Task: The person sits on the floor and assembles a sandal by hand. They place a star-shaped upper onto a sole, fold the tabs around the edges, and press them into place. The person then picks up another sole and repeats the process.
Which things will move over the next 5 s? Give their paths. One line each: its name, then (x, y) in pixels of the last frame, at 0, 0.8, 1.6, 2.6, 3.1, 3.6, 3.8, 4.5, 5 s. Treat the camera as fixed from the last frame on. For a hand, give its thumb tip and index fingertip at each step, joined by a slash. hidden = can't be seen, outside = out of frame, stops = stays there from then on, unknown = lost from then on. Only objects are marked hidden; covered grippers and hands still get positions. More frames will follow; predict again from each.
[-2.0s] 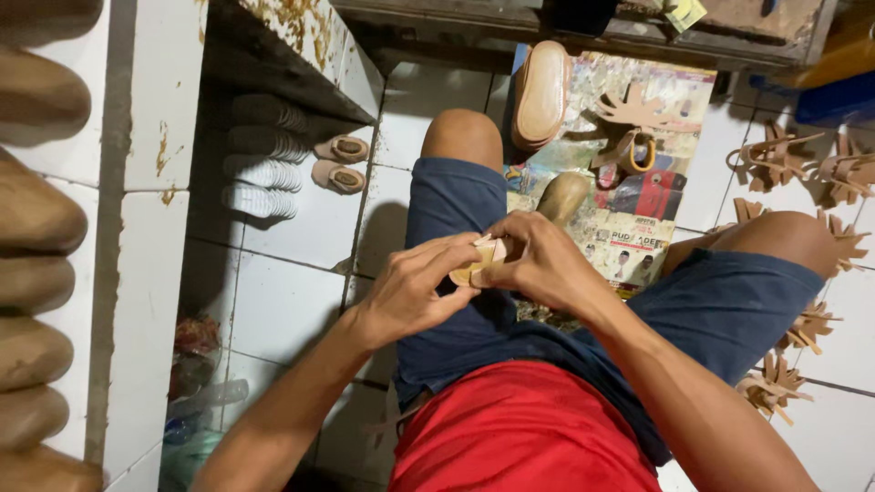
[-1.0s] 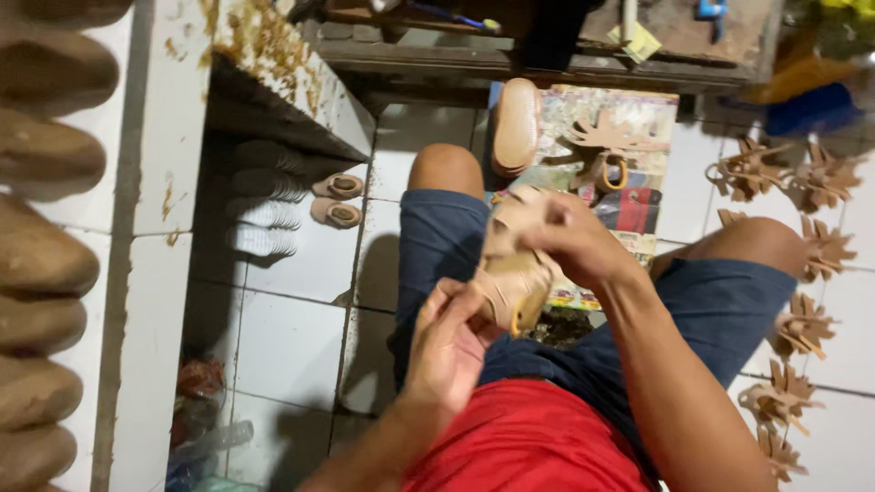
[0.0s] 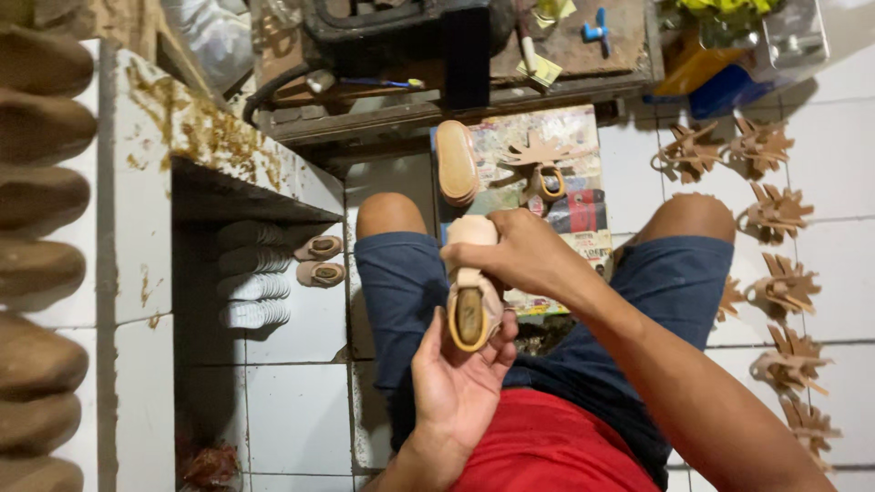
small tan sandal on a wooden last: (472, 284) (439, 283) (418, 301) (468, 251) (469, 255) (442, 277) (447, 283) (447, 288) (479, 280)
left hand: (438, 310)/(482, 298) (437, 307)/(415, 301) (421, 319)/(403, 314) (456, 298)/(444, 229) (467, 288)/(466, 242) (402, 255)/(447, 243) (411, 264)/(451, 251) (429, 275)/(433, 250) (472, 301)/(474, 266)
right hand: (454, 253)/(476, 250) (434, 273)/(425, 256) (443, 298)/(414, 285) (496, 280)/(474, 239) (485, 288)/(487, 231) (532, 286)/(516, 260) (515, 306)/(503, 282) (484, 324)/(498, 249) (507, 303)/(503, 258)

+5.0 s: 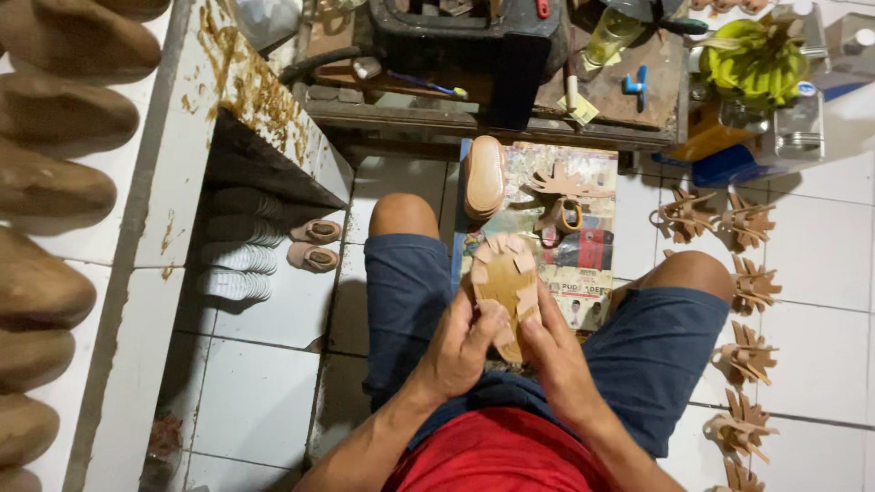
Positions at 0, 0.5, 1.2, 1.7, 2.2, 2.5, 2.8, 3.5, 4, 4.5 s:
small tan sandal on a wooden last: (505, 290) (504, 353) (513, 400) (522, 400) (531, 392) (398, 317) (303, 285) (298, 277) (300, 277) (308, 280)
wooden shoe last: (512, 262) (512, 262) (512, 262) (512, 262) (512, 262) (512, 262) (512, 262) (512, 262) (508, 267) (533, 289)
left hand: (499, 308)/(502, 276) (488, 340)/(509, 323) (518, 379)/(517, 376) (529, 389)/(518, 390) (537, 375)/(526, 370) (377, 327)/(397, 291) (304, 287)/(288, 282) (316, 268)/(298, 281) (322, 271)/(309, 261) (451, 180)/(437, 158)
right hand: (530, 317)/(527, 274) (528, 364)/(524, 322) (539, 380)/(515, 355) (545, 392)/(536, 379) (564, 363)/(547, 348) (504, 310)/(497, 278) (548, 294)/(543, 280) (518, 284)/(521, 266) (496, 278)/(511, 244) (552, 292)/(533, 293)

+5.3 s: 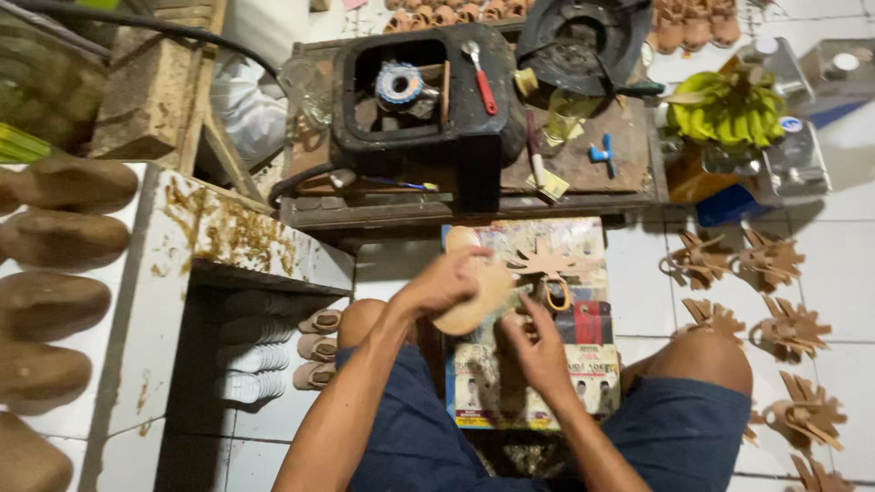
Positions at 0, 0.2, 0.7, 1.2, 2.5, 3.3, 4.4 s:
wooden shoe last: (511, 353) (511, 353) (511, 353) (511, 353) (511, 353) (492, 346) (508, 385)
tan insole: (474, 297) (498, 283) (501, 164) (430, 84) (410, 79) (428, 111) (428, 111)
tan insole: (446, 93) (446, 93) (404, 54) (410, 292) (415, 297) (457, 343) (483, 382)
left hand: (476, 287)/(488, 258) (496, 250)/(498, 228) (392, 64)/(373, 39) (404, 309)/(404, 290) (401, 309)/(402, 289) (457, 364)/(438, 328) (526, 466)/(480, 344)
right hand: (507, 323)/(519, 295) (529, 279)/(530, 259) (512, 191)/(509, 196) (432, 111)/(454, 98) (442, 123)/(467, 91) (508, 381)/(518, 356) (528, 431)/(551, 391)

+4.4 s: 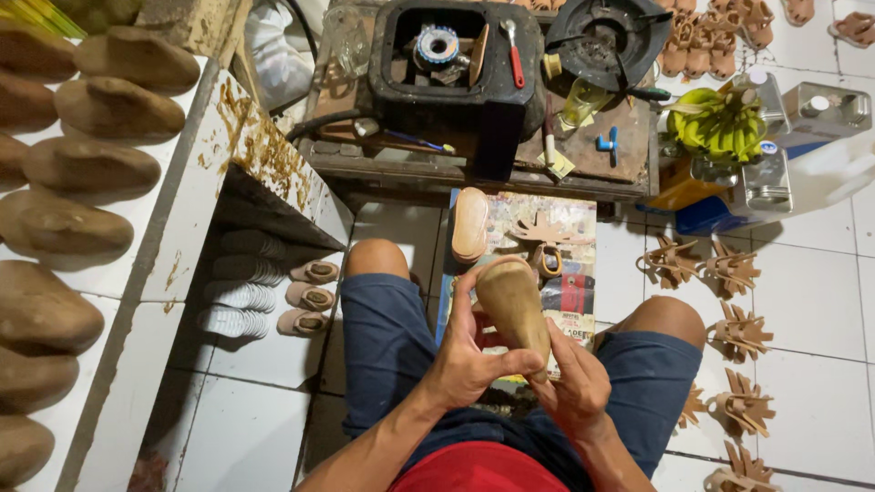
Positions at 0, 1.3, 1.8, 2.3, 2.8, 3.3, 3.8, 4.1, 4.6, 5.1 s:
wooden shoe last: (514, 312) (514, 315) (498, 307) (453, 302) (484, 356) (493, 341) (507, 385) (497, 407) hidden hidden
star-shaped tan sandal upper: (541, 238) hidden hidden (604, 342) (483, 313) (502, 302) (514, 351) (507, 373) (499, 434) (492, 465)
left hand: (532, 362)/(498, 269) (536, 377)/(497, 266) (515, 352)/(475, 260) (466, 319)/(437, 265) (486, 341)/(487, 326) (517, 357)/(517, 317) (518, 413)/(517, 337) (511, 440)/(518, 394) outside/(516, 442) outside/(509, 454)
right hand: (525, 355)/(551, 320) (521, 359)/(554, 325) (526, 353)/(539, 319) (616, 353)/(638, 356) (510, 366)/(520, 354) (511, 363)/(527, 365) (535, 365)/(545, 344) (523, 389)/(521, 376) (508, 446)/(521, 416) (500, 480)/(499, 467)

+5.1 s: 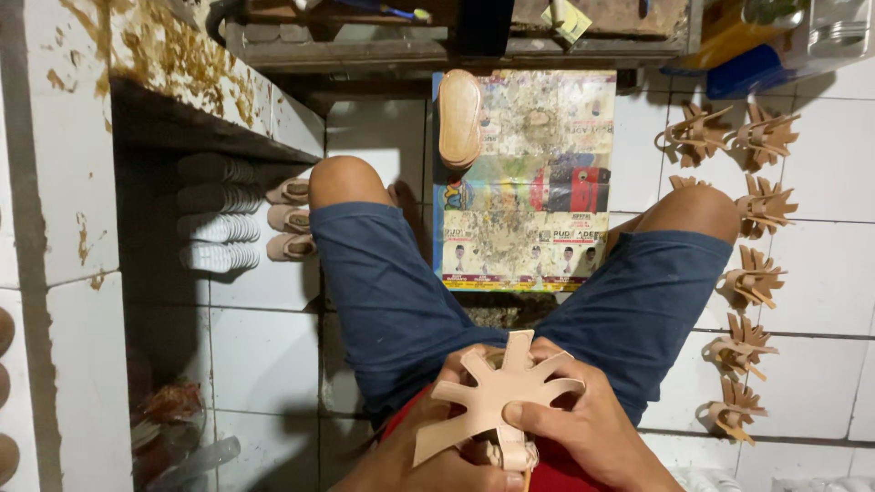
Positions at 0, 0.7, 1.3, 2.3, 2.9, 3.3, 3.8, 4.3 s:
star-shaped tan sandal upper: (503, 398) (510, 393) (510, 394) (512, 384) (510, 395) (513, 398) (495, 403) (463, 411)
left hand: (517, 476)/(521, 387) (491, 407)/(490, 380) (499, 414)/(495, 375) (502, 412)/(493, 372) (502, 425)/(490, 378) (503, 426)/(491, 379) (490, 434)/(480, 392) (461, 436)/(450, 373)
right hand: (513, 413)/(511, 395) (515, 416)/(516, 406) (518, 417)/(511, 402) (526, 404)/(513, 365) (525, 413)/(513, 376) (524, 416)/(508, 365) (520, 426)/(502, 364) (505, 414)/(502, 407)

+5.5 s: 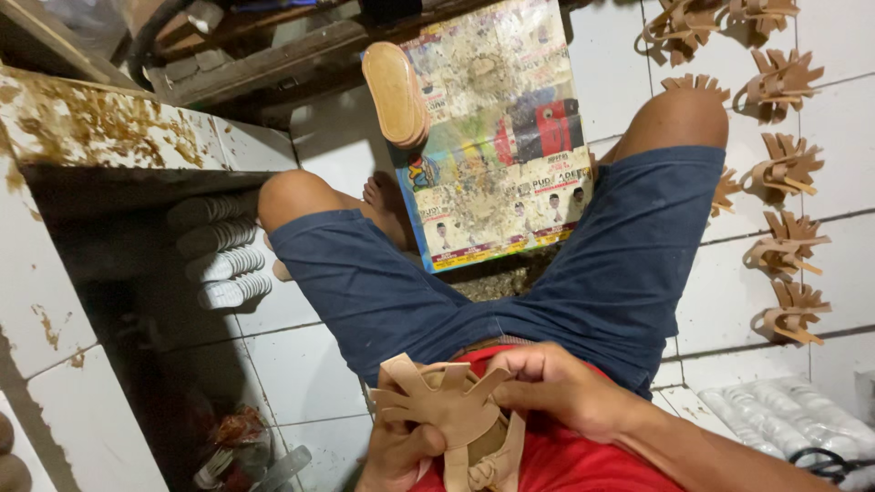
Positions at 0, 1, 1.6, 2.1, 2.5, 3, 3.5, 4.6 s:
wooden shoe last: (473, 430) (460, 442) (491, 428) (518, 415) (540, 405) (519, 394) (504, 401) (551, 441)
star-shaped tan sandal upper: (448, 409) (436, 430) (455, 404) (513, 384) (553, 378) (521, 343) (510, 351) (579, 420)
left hand: (433, 442)/(425, 368) (424, 459)/(423, 386) (462, 439)/(449, 368) (485, 429)/(491, 359) (512, 403)/(500, 382) (470, 352)/(482, 342) (462, 356)/(479, 345) (513, 414)/(525, 353)
right hand: (495, 393)/(488, 401) (486, 412)/(482, 408) (511, 399)/(456, 304) (524, 404)/(501, 354) (579, 388)/(550, 333) (534, 355)/(513, 302) (523, 369)/(498, 319) (627, 430)/(571, 376)

